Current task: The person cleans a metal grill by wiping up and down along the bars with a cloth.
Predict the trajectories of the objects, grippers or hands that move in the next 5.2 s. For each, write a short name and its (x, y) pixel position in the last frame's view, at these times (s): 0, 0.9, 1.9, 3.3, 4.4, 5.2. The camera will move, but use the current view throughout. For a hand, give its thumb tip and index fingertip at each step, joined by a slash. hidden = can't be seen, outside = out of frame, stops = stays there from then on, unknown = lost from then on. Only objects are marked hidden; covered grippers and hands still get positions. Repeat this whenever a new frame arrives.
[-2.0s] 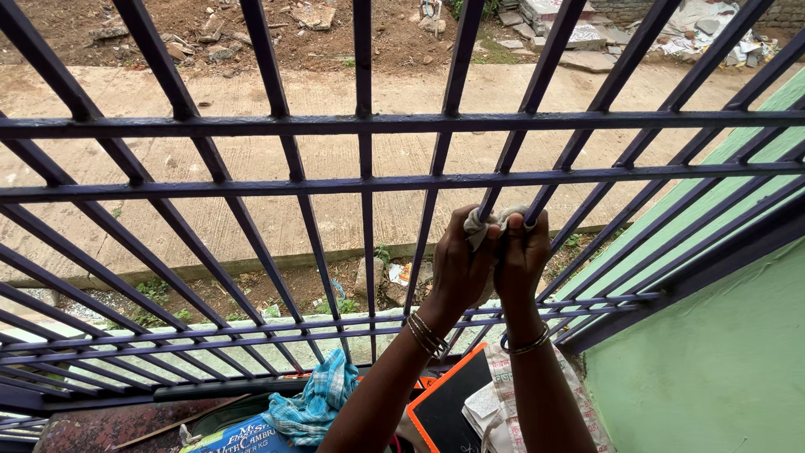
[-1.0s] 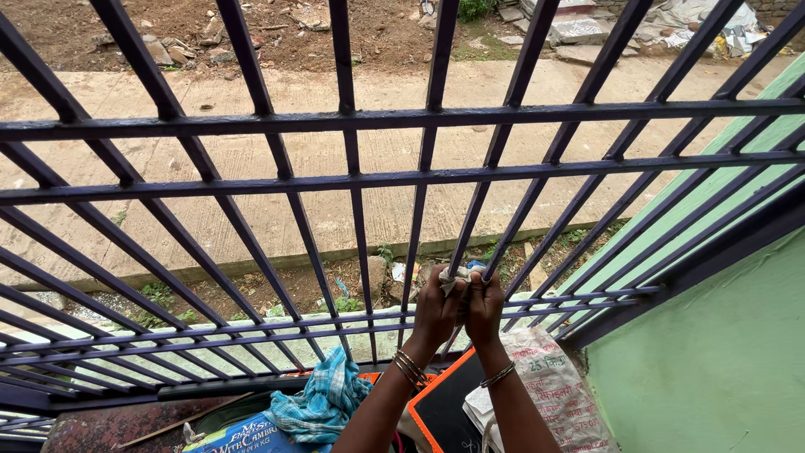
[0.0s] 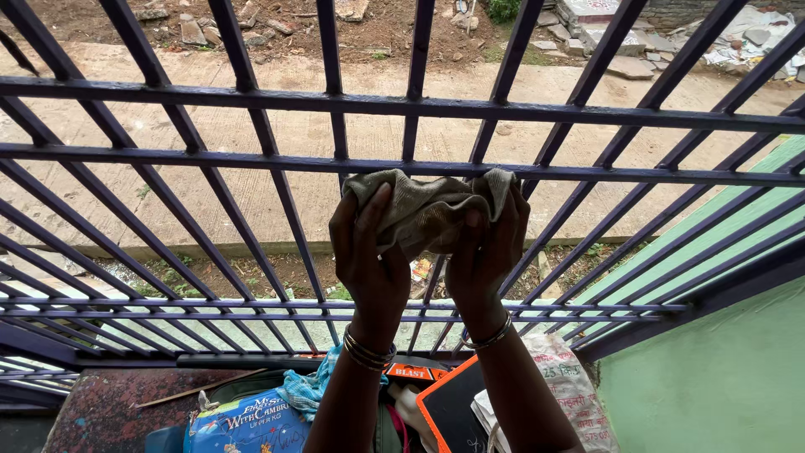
grey-beige cleaning cloth: (428, 211) (413, 278) (421, 279) (424, 276) (429, 257) (427, 271)
left hand: (386, 227)/(382, 198) (381, 269)/(387, 258) (398, 281)/(399, 272) (400, 267)/(407, 265) (402, 244)/(412, 242) (402, 264)/(402, 257)
right hand: (472, 220)/(485, 192) (418, 285)/(421, 273) (435, 282)/(430, 275) (432, 274)/(438, 265) (439, 252)/(443, 242) (418, 272)/(437, 257)

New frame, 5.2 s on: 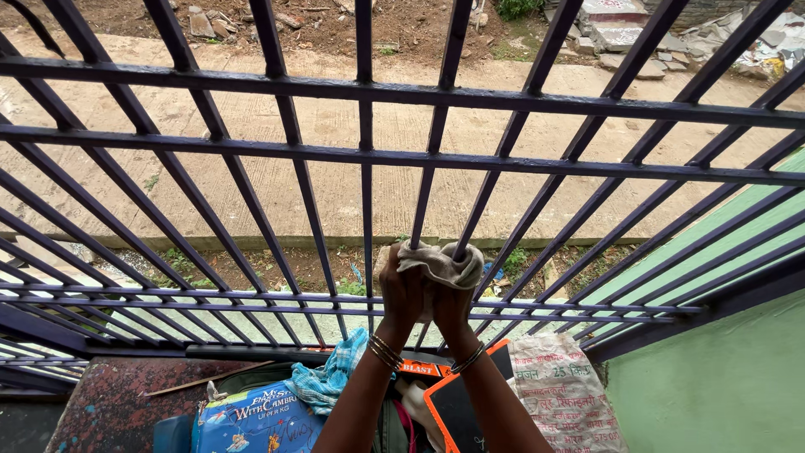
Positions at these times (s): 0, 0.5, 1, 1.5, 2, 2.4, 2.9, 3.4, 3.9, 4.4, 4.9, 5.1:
grey-beige cleaning cloth: (439, 264) (447, 229) (436, 270) (413, 320) (402, 312) (454, 326) (456, 316) (445, 306) (368, 310) (344, 304) (307, 316) (300, 317)
left hand: (414, 256)/(414, 249) (416, 216)/(422, 216) (411, 266)/(415, 265) (379, 314)/(372, 302) (387, 319)/(370, 300) (429, 340)/(427, 317) (432, 319)/(405, 300) (432, 309)/(421, 301) (331, 312)/(321, 301) (339, 320)/(324, 308) (274, 321)/(267, 302) (259, 319)/(253, 303)
right hand: (430, 265)/(450, 251) (453, 224)/(462, 213) (431, 271)/(439, 261) (418, 317)/(444, 303) (397, 326)/(395, 309) (460, 325)/(462, 309) (486, 321)/(481, 301) (463, 319)/(459, 298) (391, 319)/(389, 302) (358, 323)/(347, 306) (327, 320)/(332, 311) (312, 319)/(314, 311)

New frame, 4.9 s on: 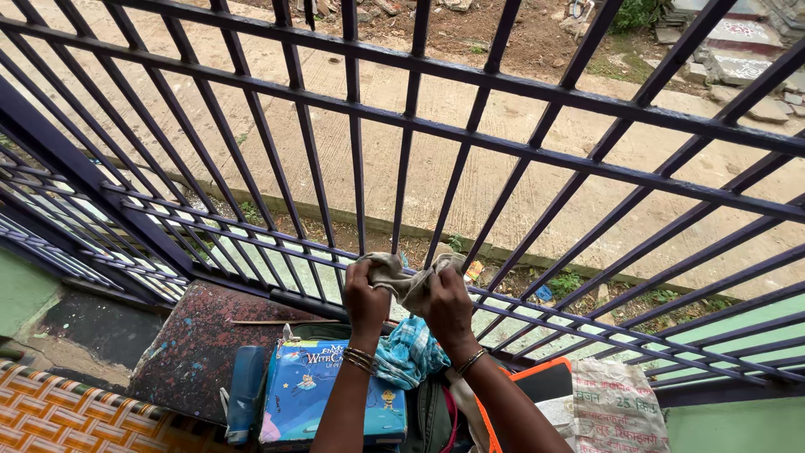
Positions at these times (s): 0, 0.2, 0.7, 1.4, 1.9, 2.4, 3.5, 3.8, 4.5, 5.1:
grey-beige cleaning cloth: (409, 282) (403, 282) (438, 289) (430, 249) (446, 181) (409, 265) (432, 221) (422, 242) (433, 193) (421, 241)
left hand: (378, 280)/(376, 261) (364, 275)/(361, 260) (426, 291)/(416, 283) (412, 252)/(410, 232) (441, 200)/(431, 195) (373, 252)/(376, 269) (411, 206)/(409, 203) (407, 234)/(400, 229) (411, 146)/(412, 154) (408, 236)/(400, 234)
right hand: (427, 289)/(433, 283) (415, 286)/(419, 278) (457, 302)/(457, 285) (435, 260)/(439, 243) (444, 189)/(448, 183) (432, 256)/(434, 246) (437, 219)/(433, 215) (426, 244)/(421, 242) (454, 167)/(438, 169) (421, 245)/(425, 243)

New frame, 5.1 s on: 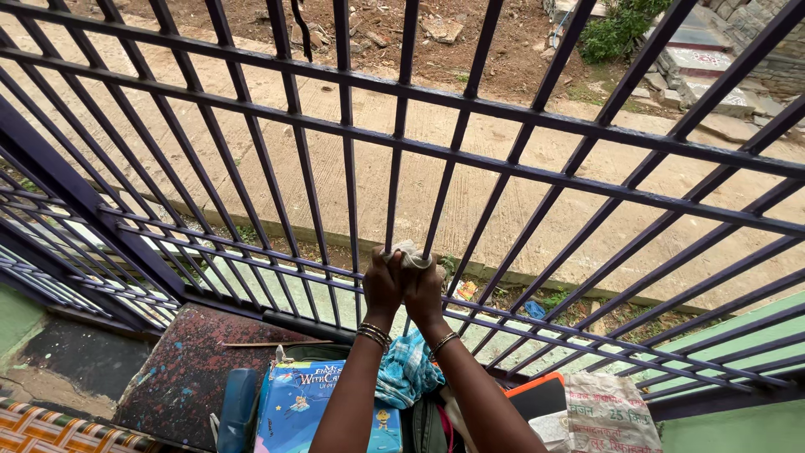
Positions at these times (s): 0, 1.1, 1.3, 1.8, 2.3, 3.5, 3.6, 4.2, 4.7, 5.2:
grey-beige cleaning cloth: (410, 257) (391, 278) (411, 288) (459, 302) (529, 317) (546, 305) (549, 309) (587, 345) (601, 341) (628, 342)
left hand: (398, 253)/(390, 251) (380, 282)/(372, 276) (419, 295)/(413, 289) (449, 304)/(442, 292) (525, 329)/(525, 317) (544, 324)/(545, 304) (545, 323)/(545, 305) (578, 361)/(584, 353) (592, 341)/(592, 324) (627, 361)/(630, 340)
right hand: (411, 261)/(414, 258) (409, 301)/(399, 283) (444, 308)/(436, 290) (470, 315)/(471, 305) (553, 330)/(567, 326) (560, 329)/(572, 318) (567, 330)/(574, 318) (613, 341)/(623, 337) (633, 354)/(633, 343) (644, 357)/(656, 346)

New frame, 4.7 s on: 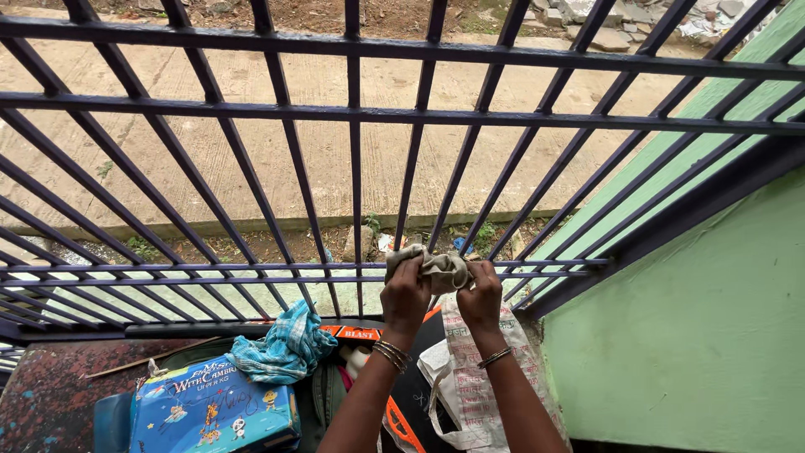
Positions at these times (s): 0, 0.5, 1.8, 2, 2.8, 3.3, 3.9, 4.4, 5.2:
grey-beige cleaning cloth: (436, 269) (458, 264) (446, 269) (431, 232) (427, 197) (422, 215) (425, 203) (414, 226) (434, 180)
left hand: (426, 271)/(422, 255) (456, 281)/(456, 263) (419, 268)/(422, 257) (394, 225)/(384, 208) (408, 188)/(404, 183) (414, 195)/(409, 206) (417, 180)/(413, 184) (409, 220)/(404, 223) (418, 164)/(414, 163)
right hand: (467, 274)/(466, 265) (477, 274)/(482, 263) (476, 270)/(479, 261) (471, 215)/(474, 202) (442, 186)/(432, 187) (440, 190)/(433, 191) (449, 170)/(442, 173) (433, 214)/(429, 221) (452, 144)/(446, 153)

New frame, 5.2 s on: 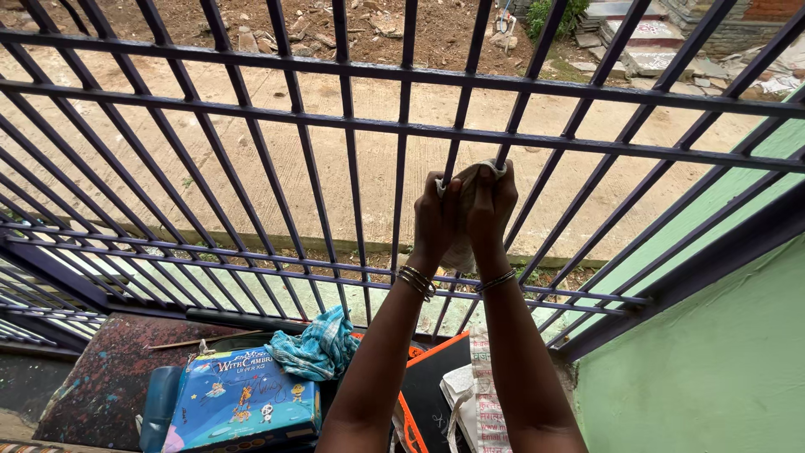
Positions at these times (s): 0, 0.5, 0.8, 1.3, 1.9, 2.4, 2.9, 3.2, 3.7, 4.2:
grey-beige cleaning cloth: (468, 196) (454, 235) (453, 247) (447, 259) (410, 260) (374, 205) (383, 161) (379, 219) (379, 225) (381, 178)
left hand: (455, 181)/(451, 181) (448, 224)/(442, 223) (446, 246)/(436, 242) (442, 263)/(430, 239) (391, 253)/(373, 247) (324, 187)/(324, 175) (368, 154)/(360, 142) (366, 206)/(363, 202) (362, 211)/(366, 215) (357, 154)/(365, 156)
right hand: (486, 164)/(480, 173) (470, 222)/(466, 223) (464, 239)/(461, 241) (458, 258)/(459, 258) (430, 251)/(440, 268) (407, 198)/(414, 193) (401, 153)/(399, 147) (397, 210)/(395, 206) (395, 213)/(392, 210) (409, 166)/(403, 160)

